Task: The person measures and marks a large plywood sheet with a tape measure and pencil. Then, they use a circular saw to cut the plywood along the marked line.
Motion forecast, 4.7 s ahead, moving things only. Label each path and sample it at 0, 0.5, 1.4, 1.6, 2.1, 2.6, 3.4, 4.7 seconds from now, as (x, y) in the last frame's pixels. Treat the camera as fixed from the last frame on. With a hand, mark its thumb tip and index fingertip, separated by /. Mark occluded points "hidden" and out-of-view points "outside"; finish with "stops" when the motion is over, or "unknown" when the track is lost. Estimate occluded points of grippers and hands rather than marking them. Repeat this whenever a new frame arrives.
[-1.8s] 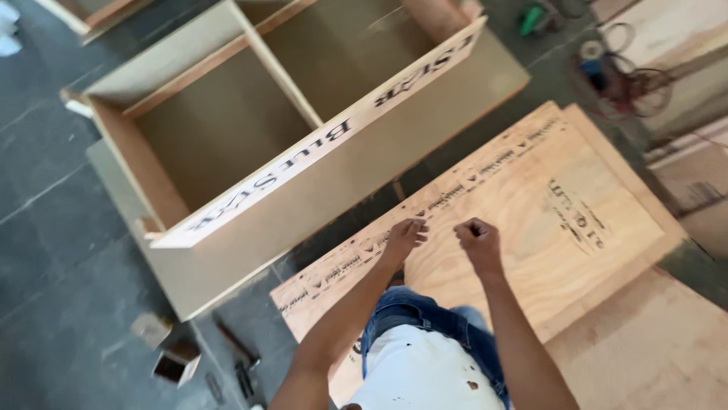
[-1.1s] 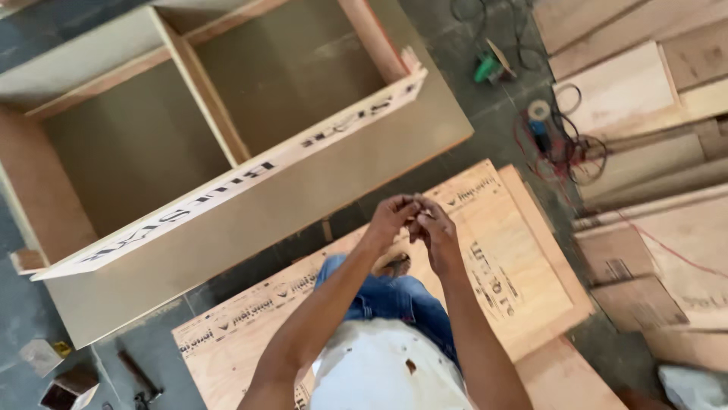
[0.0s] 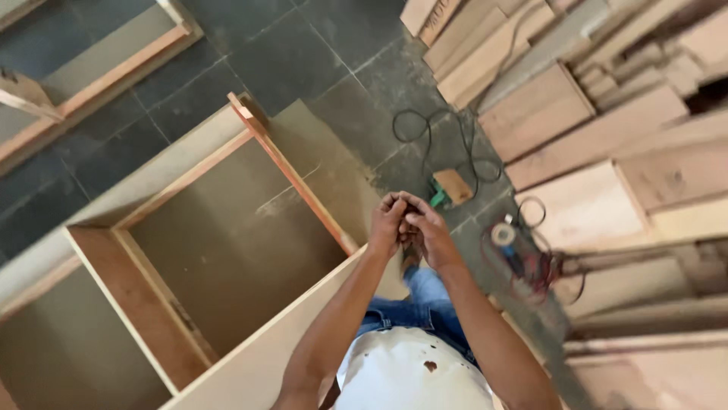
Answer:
left hand: (403, 196)/(407, 198) (325, 45)/(329, 46) outside outside outside outside outside outside
right hand: (410, 214)/(401, 194) (336, 44)/(321, 39) outside outside outside outside outside outside

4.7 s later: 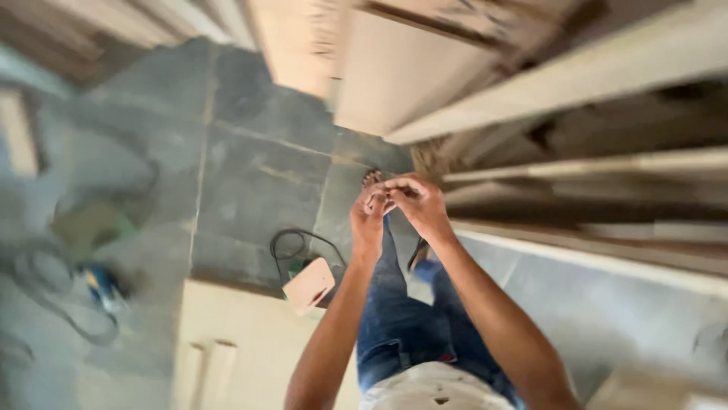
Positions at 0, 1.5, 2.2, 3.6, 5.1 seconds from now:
left hand: (384, 192)/(390, 185) outside outside outside outside
right hand: (396, 191)/(393, 185) outside outside outside outside

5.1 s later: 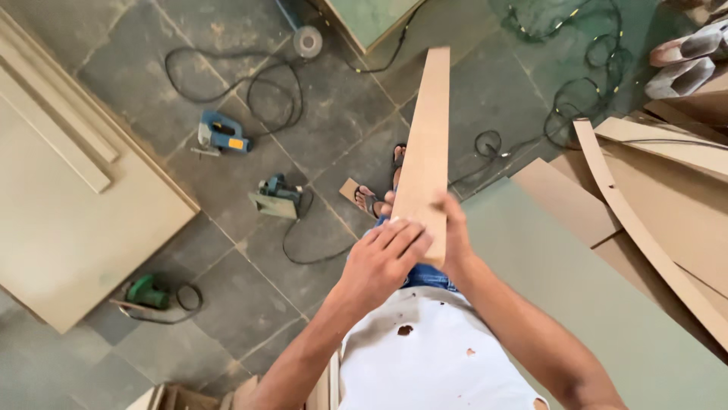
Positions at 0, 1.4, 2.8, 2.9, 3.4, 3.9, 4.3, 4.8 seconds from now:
long narrow wooden strip: (423, 154) (431, 180) (319, 151) (284, 209) (213, 396) (151, 409) outside outside
left hand: (414, 256)/(428, 234) (444, 317)/(422, 237) (236, 248)/(216, 241) (181, 329)/(175, 331) (247, 357)/(253, 348) outside outside outside
right hand: (446, 186)/(398, 186) (444, 197)/(435, 205) (340, 155)/(335, 135) (314, 186)/(312, 169) outside (151, 393)/(161, 369) outside outside

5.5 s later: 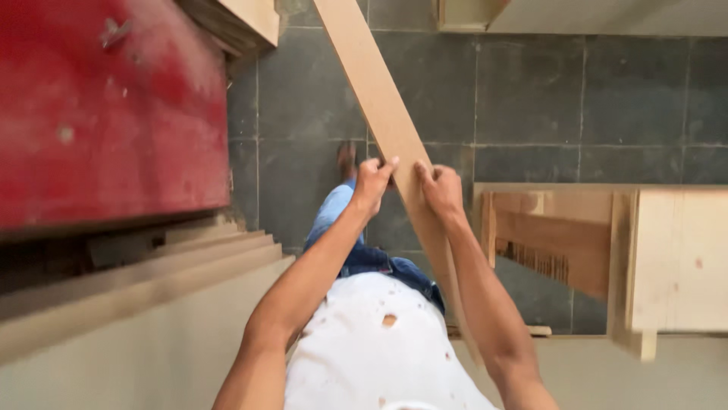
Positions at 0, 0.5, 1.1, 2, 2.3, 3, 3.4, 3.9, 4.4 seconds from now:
long narrow wooden strip: (400, 150) outside outside outside outside outside outside outside outside
left hand: (395, 160)/(399, 164) outside outside outside outside outside outside outside outside
right hand: (417, 165)/(424, 180) outside outside outside outside outside outside outside outside

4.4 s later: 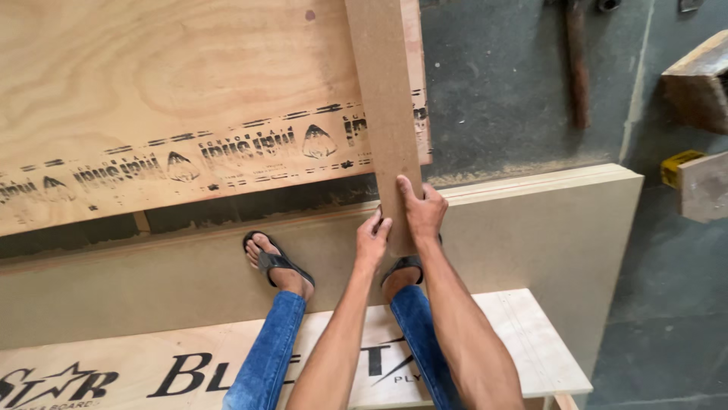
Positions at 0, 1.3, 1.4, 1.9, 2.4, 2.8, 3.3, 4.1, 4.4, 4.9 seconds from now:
long narrow wooden strip: (383, 71) (384, 113) (383, 116) outside stops
left hand: (389, 222)/(384, 207) (378, 189)/(376, 176) (378, 190)/(376, 177) (371, 201)/(362, 187) outside outside outside outside outside outside
right hand: (399, 179)/(410, 189) (410, 184)/(414, 167) (411, 185)/(414, 168) (429, 201)/(435, 184) outside outside outside outside outside outside

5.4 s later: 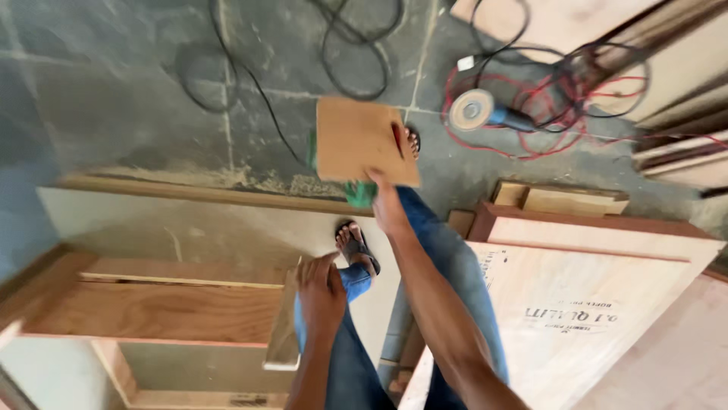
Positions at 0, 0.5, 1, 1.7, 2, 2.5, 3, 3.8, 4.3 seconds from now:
green corded circular saw with plywood base: (364, 146) outside outside outside outside outside outside outside outside
left hand: (334, 268)/(337, 254) (324, 342)/(361, 372) unknown
right hand: (377, 171)/(373, 161) outside outside outside outside outside outside outside outside

